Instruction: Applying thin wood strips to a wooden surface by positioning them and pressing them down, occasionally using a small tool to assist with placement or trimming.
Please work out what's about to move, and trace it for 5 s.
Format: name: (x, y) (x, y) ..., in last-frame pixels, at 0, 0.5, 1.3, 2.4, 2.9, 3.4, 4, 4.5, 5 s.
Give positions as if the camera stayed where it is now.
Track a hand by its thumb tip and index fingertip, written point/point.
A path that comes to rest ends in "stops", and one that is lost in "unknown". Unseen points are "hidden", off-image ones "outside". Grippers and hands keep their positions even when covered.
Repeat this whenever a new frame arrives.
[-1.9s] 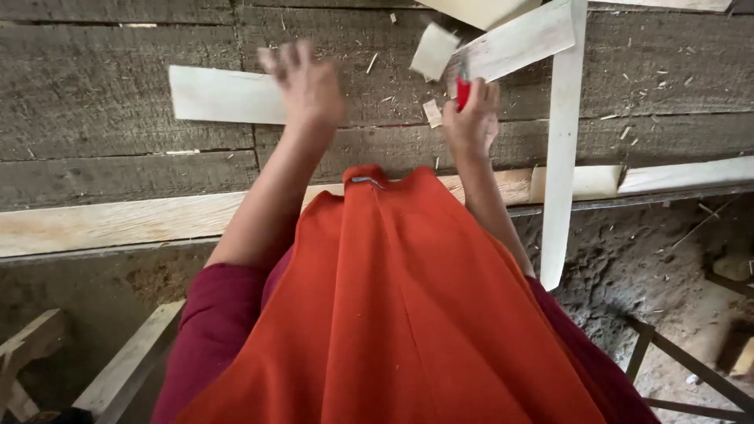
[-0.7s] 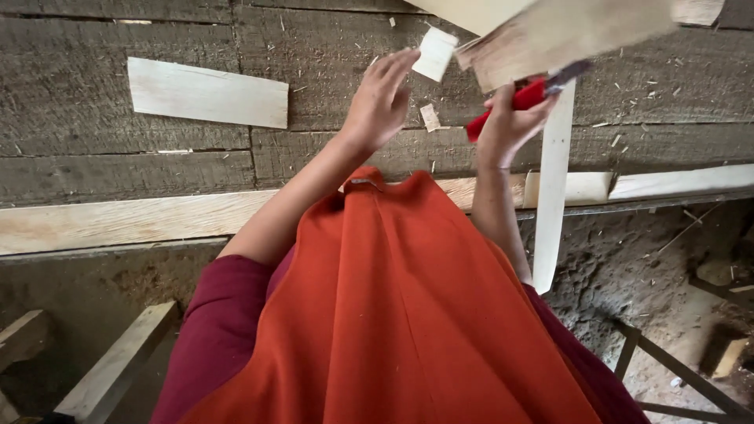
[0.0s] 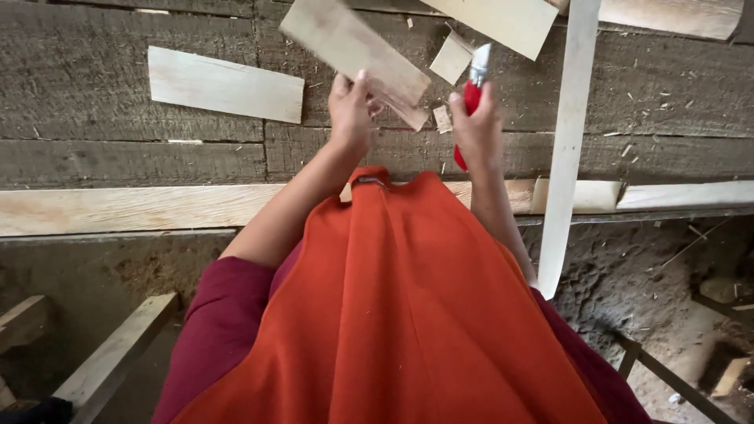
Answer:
red utility knife: (471, 100) (465, 105) (464, 115) (446, 120) (422, 100) (417, 104) (415, 113) (420, 114) (451, 110)
pinkish notched veneer strip: (356, 57) (353, 78) (382, 94) (343, 86) (344, 91) (346, 90) (344, 88) (345, 86) (351, 96)
left hand: (364, 76)/(369, 79) (362, 104)/(365, 106) (405, 109)/(393, 60) (408, 86)/(386, 40) (416, 91)/(399, 48) (414, 90)/(401, 44) (413, 91)/(401, 43) (415, 93)/(401, 42) (402, 83)/(411, 65)
right hand: (456, 96)/(466, 94) (452, 98)/(457, 96) (478, 87)/(463, 86) (442, 99)/(440, 95) (423, 108)/(428, 102) (420, 114)/(425, 107) (420, 123)/(427, 115) (421, 127)/(429, 119) (456, 92)/(458, 89)

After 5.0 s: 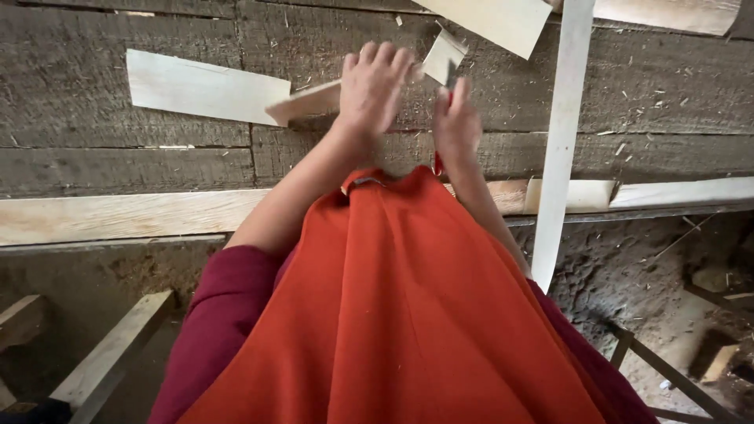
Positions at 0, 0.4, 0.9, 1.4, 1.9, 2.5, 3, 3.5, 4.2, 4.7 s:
red utility knife: (444, 108) (449, 109) (408, 95) (408, 93) (405, 98) (406, 95) (400, 92) (408, 105) (403, 93) (425, 111)
pinkish notched veneer strip: (342, 94) (330, 100) stops
left hand: (394, 80)/(403, 62) (352, 112)/(379, 53) (373, 113)/(399, 75) (397, 85)/(386, 82) (395, 81)/(384, 75) (392, 82)/(382, 77) (391, 80)/(381, 77) (392, 79)/(382, 76) (395, 79)/(383, 80) (376, 94)/(381, 76)
right hand: (450, 90)/(452, 87) (450, 89)/(454, 81) (409, 106)/(414, 103) (404, 104)/(414, 100) (408, 110)/(415, 100) (404, 107)/(413, 103) (404, 106)/(410, 98) (409, 118)/(415, 111) (403, 106)/(415, 95) (423, 116)/(432, 108)

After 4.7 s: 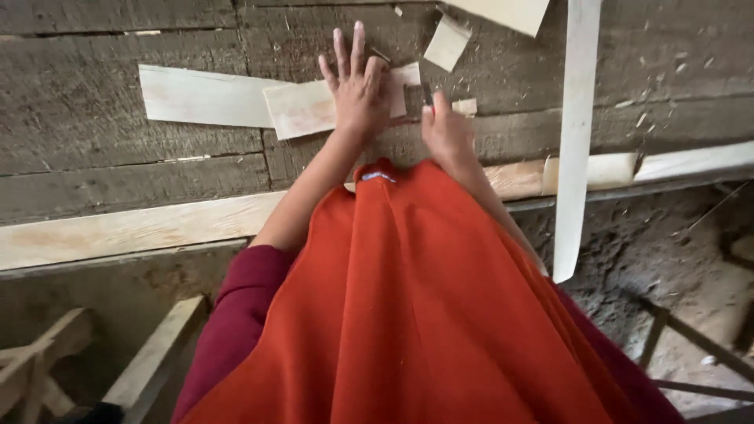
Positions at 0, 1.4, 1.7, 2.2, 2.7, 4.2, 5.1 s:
red utility knife: (429, 102) (422, 140) (424, 143) (430, 151) (431, 142) (443, 102) (431, 118)
pinkish notched veneer strip: (336, 105) (334, 120) (334, 121) (349, 135) (350, 137) (360, 127) (340, 110)
left hand: (378, 91)/(382, 72) (386, 99)/(376, 81) (383, 104)/(377, 82) (394, 109)/(388, 95) (393, 97)/(386, 95) (392, 95)/(392, 91) (368, 97)/(384, 73)
right hand: (427, 108)/(436, 99) (415, 111)/(411, 100) (414, 115)/(411, 103) (413, 123)/(413, 105) (415, 116)/(410, 97) (411, 99)/(417, 95) (404, 87)/(408, 100)

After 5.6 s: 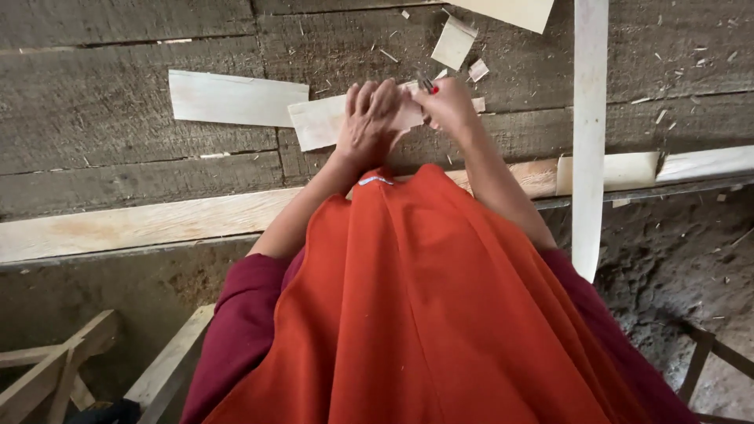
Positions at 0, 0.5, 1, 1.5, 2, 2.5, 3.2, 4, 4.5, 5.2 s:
red utility knife: (432, 91) (440, 98) (421, 96) (431, 129) (447, 166) (428, 112) (425, 112) (447, 151) stops
left hand: (405, 132)/(403, 89) (404, 120)/(406, 82) (389, 124)/(409, 79) (405, 115)/(410, 77) stops
right hand: (417, 100)/(420, 108) (436, 104)/(440, 98) (422, 104)/(433, 89) (422, 107)/(426, 96) (434, 109)/(440, 94) (407, 94)/(429, 87) (430, 119)/(430, 112) (429, 111)/(428, 96) (429, 104)/(433, 97) (430, 115)/(435, 102)

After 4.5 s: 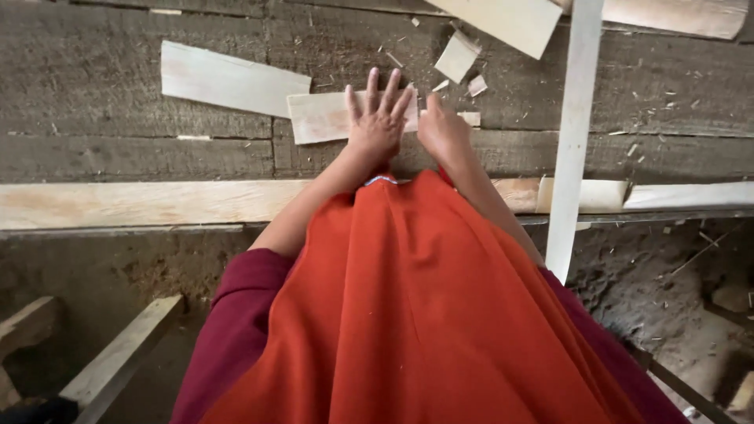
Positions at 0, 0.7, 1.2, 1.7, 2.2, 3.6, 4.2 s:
red utility knife: (442, 168) (440, 166) (411, 119) (447, 86) (464, 58) (444, 110) (417, 76)
pinkish notched veneer strip: (353, 117) (354, 117) (292, 95) (282, 97) (278, 101) (246, 84) (246, 84)
long cream veneer strip: (501, 20) (501, 20) (501, 20) (501, 20) (501, 20) (410, 110) (377, 83)
left hand: (408, 120)/(412, 86) (404, 123)/(403, 82) (367, 88)/(365, 95) (377, 141)/(387, 80) (354, 120)/(372, 64) (370, 95)/(381, 96) (376, 95)/(379, 86)
right hand: (428, 114)/(432, 108) (428, 125)/(433, 113) (390, 106)/(395, 85) (438, 83)/(440, 56) (477, 21)/(487, 29) (430, 103)/(441, 95) (406, 86)/(409, 81)

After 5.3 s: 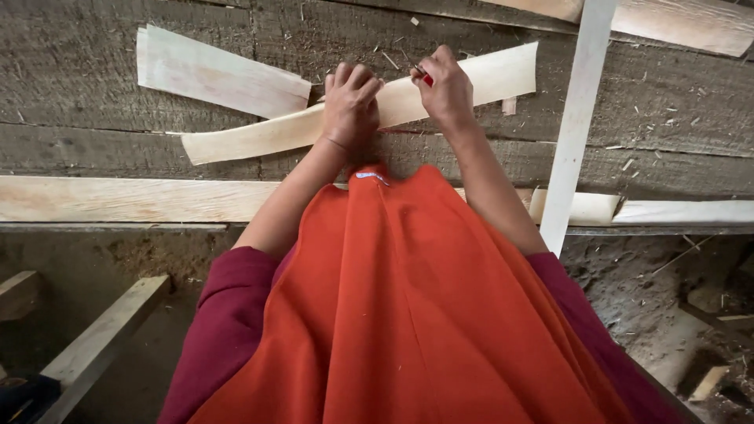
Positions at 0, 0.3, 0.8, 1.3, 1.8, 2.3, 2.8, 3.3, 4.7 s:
red utility knife: (425, 78) (427, 75) (445, 107) (419, 78) (421, 76) (421, 84) (432, 84) (409, 85) (410, 125)
long cream veneer strip: (365, 107) (360, 108) (354, 113) (352, 121) (359, 112) (357, 112) (352, 108) (353, 110) (357, 115)
left hand: (368, 93)/(380, 88) (368, 95)/(378, 87) (372, 121)/(384, 77) (378, 87)/(381, 67) (368, 81)/(389, 73) (362, 106)/(390, 70) (395, 120)/(391, 79) (382, 120)/(393, 77) (401, 117)/(390, 69)
right hand: (413, 77)/(419, 72) (412, 77)/(419, 73) (437, 86)/(442, 77) (417, 93)/(414, 66) (410, 81)/(414, 77) (404, 77)/(415, 72) (421, 72)/(431, 63) (401, 91)/(418, 86) (417, 139)/(420, 134)

